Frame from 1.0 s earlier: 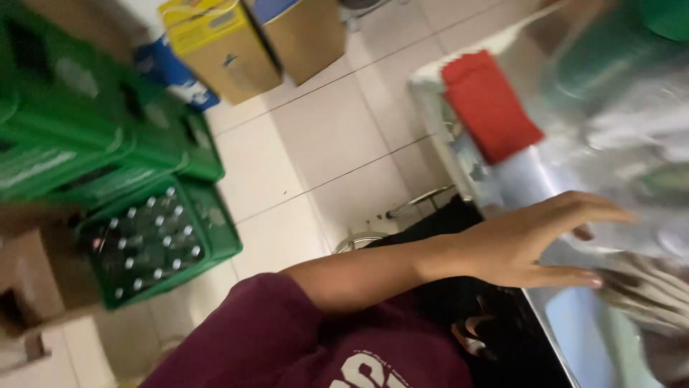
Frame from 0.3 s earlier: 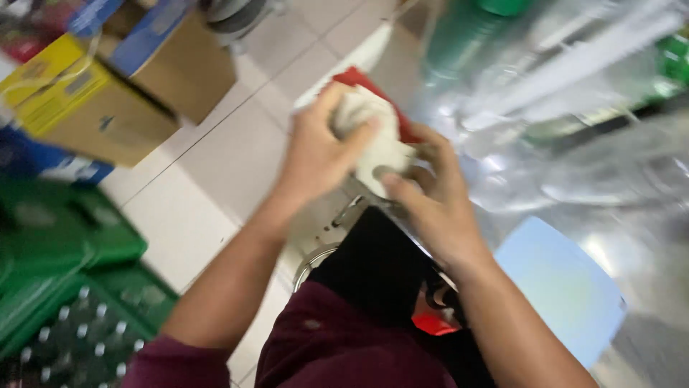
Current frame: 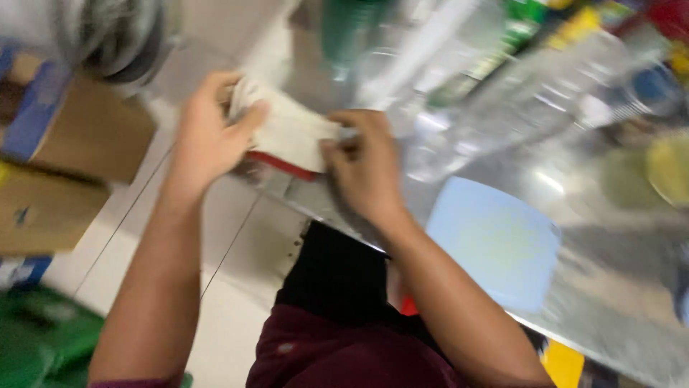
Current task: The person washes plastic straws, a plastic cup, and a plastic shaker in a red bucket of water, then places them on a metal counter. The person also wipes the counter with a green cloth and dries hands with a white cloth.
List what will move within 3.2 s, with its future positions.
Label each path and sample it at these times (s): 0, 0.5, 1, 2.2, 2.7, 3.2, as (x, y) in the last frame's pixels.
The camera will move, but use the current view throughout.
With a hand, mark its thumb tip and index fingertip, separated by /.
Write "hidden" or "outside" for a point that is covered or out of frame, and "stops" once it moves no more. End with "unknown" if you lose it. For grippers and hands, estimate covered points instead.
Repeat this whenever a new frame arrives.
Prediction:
left hand: (264, 107)/(247, 77) (390, 140)/(389, 123) (574, 270)/(601, 236) (499, 315)/(573, 243) (562, 290)/(619, 242) (429, 234)/(439, 192)
right hand: (329, 144)/(329, 120) (439, 174)/(445, 156) (659, 260)/(673, 249) outside (674, 254)/outside (544, 159)/(651, 93)

